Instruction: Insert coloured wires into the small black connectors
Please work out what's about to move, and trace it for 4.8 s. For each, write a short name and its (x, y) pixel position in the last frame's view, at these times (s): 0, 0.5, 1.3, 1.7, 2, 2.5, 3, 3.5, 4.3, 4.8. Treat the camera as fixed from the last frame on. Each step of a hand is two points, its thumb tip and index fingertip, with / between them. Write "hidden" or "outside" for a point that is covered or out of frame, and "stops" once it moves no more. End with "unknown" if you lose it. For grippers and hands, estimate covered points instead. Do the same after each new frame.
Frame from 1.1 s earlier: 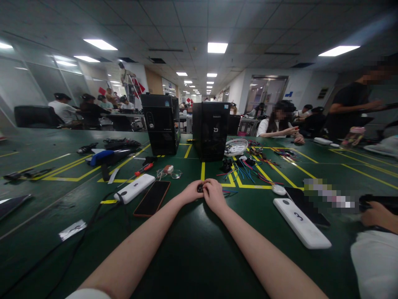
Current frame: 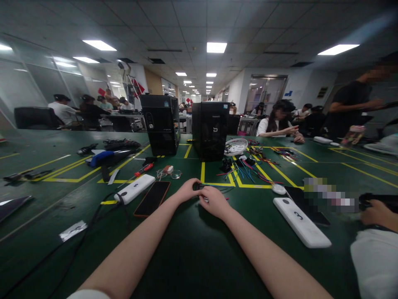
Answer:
small black connector: (198, 187) (199, 188) (199, 188) (203, 190) (204, 190) (204, 190) (200, 187) (201, 188) (205, 190) (222, 193)
bunch of coloured wires: (224, 194) (224, 194) (221, 198) (208, 201) (208, 201) (208, 201) (215, 199) (213, 202) (209, 185) (221, 188)
left hand: (202, 192)/(202, 185) (204, 193)/(203, 186) (202, 192)/(203, 186) (205, 195)/(205, 186) (205, 195)/(205, 186) (205, 195)/(205, 187) (202, 191)/(203, 185) (204, 192)/(203, 185) (206, 191)/(205, 185) (208, 197)/(209, 181)
right hand: (201, 196)/(200, 196) (204, 186)/(203, 185) (200, 199)/(197, 199) (215, 187)/(212, 185) (212, 190)/(211, 191) (214, 188)/(213, 189) (200, 201)/(198, 198) (205, 203)/(203, 201) (211, 186)/(211, 187) (225, 191)/(228, 193)

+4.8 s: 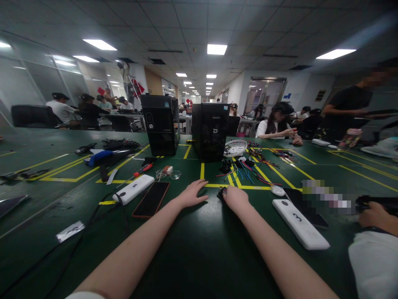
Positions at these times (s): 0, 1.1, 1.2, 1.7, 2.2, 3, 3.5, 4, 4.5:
small black connector: (221, 194) (259, 195) stops
bunch of coloured wires: (221, 189) (265, 186) (265, 186) (265, 187) (265, 187) (264, 188) (265, 189) (266, 189) (264, 204)
right hand: (224, 192)/(228, 194) (270, 192)/(264, 189) (270, 192)/(263, 189) (268, 192)/(261, 187) (268, 191)/(261, 187) (269, 191)/(262, 187) (269, 192)/(263, 187) (269, 193)/(263, 188) (264, 189)/(260, 187)

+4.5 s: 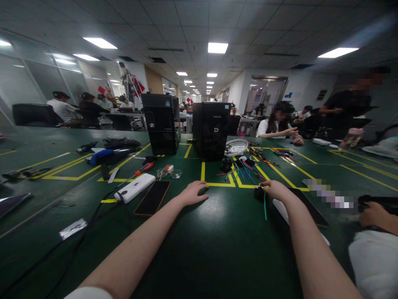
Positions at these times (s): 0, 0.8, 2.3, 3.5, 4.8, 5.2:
small black connector: (260, 194) (260, 194) (259, 193) (205, 196) (205, 194) (205, 192)
bunch of coloured wires: (265, 203) (267, 204) (264, 204) (218, 210) (217, 204) (232, 202)
left hand: (208, 196)/(210, 187) (209, 196)/(210, 187) (208, 196)/(210, 187) (207, 187)/(210, 186) (206, 184)/(209, 185) (204, 184)/(206, 182)
right hand: (264, 188)/(261, 186) (266, 186)/(263, 186) (269, 195)/(261, 196) (211, 195)/(206, 194) (206, 198)/(207, 195) (206, 197)/(205, 190)

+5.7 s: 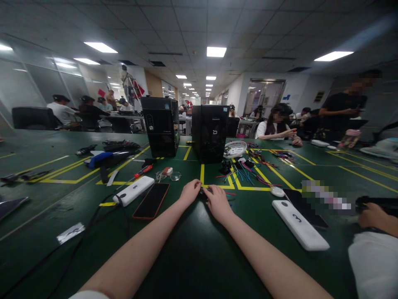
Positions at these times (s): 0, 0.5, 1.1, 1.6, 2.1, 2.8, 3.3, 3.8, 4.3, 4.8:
left hand: (200, 183)/(203, 184) (199, 182)/(202, 182) (198, 182)/(202, 183) (200, 184)/(204, 184) (199, 184)/(203, 183) (199, 183)/(203, 183) (199, 184)/(204, 184) (200, 184)/(203, 184) (203, 186)/(206, 182) (206, 196)/(207, 187)
right hand: (210, 198)/(203, 188) (207, 199)/(203, 190) (206, 200)/(201, 188) (206, 201)/(202, 188) (207, 201)/(202, 189) (206, 201)/(202, 189) (206, 200)/(202, 188) (202, 196)/(202, 189) (206, 191)/(204, 189) (207, 192)/(205, 191)

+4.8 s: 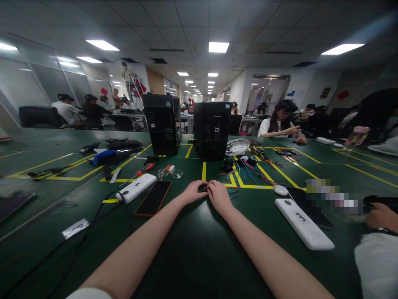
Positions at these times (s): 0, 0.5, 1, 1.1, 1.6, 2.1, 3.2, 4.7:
bunch of coloured wires: (232, 194) (231, 193) (231, 193) (231, 193) (209, 199) (209, 199) (219, 198) (226, 196)
right hand: (209, 190)/(207, 189) (208, 190)/(207, 189) (212, 186)/(210, 186) (211, 186)/(209, 186) (212, 188)/(210, 185) (213, 186)/(211, 188) (208, 191)/(205, 189) (206, 197)/(204, 197)

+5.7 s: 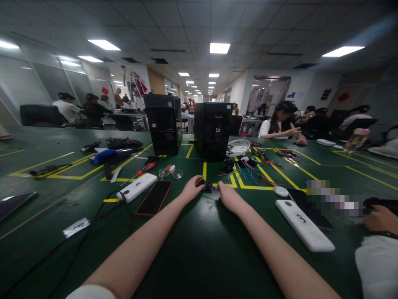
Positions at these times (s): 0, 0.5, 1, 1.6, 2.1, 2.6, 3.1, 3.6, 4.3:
small black connector: (208, 188) (221, 191) (256, 191) (256, 192) (256, 191) (256, 191) (256, 193) (261, 195) (261, 195)
bunch of coloured wires: (215, 187) (220, 190) (254, 187) (258, 185) (257, 186) (259, 186) (258, 189) (268, 203) (268, 203)
left hand: (205, 185)/(205, 177) (206, 188)/(210, 179) (208, 188)/(211, 183) stops
right hand: (221, 191)/(217, 189) (224, 192)/(227, 189) (255, 183)/(261, 187) (260, 187)/(257, 183) (259, 187)/(255, 183) (259, 189)/(255, 185) (260, 190)/(256, 188) (272, 189)/(268, 188) (269, 191)/(268, 188)

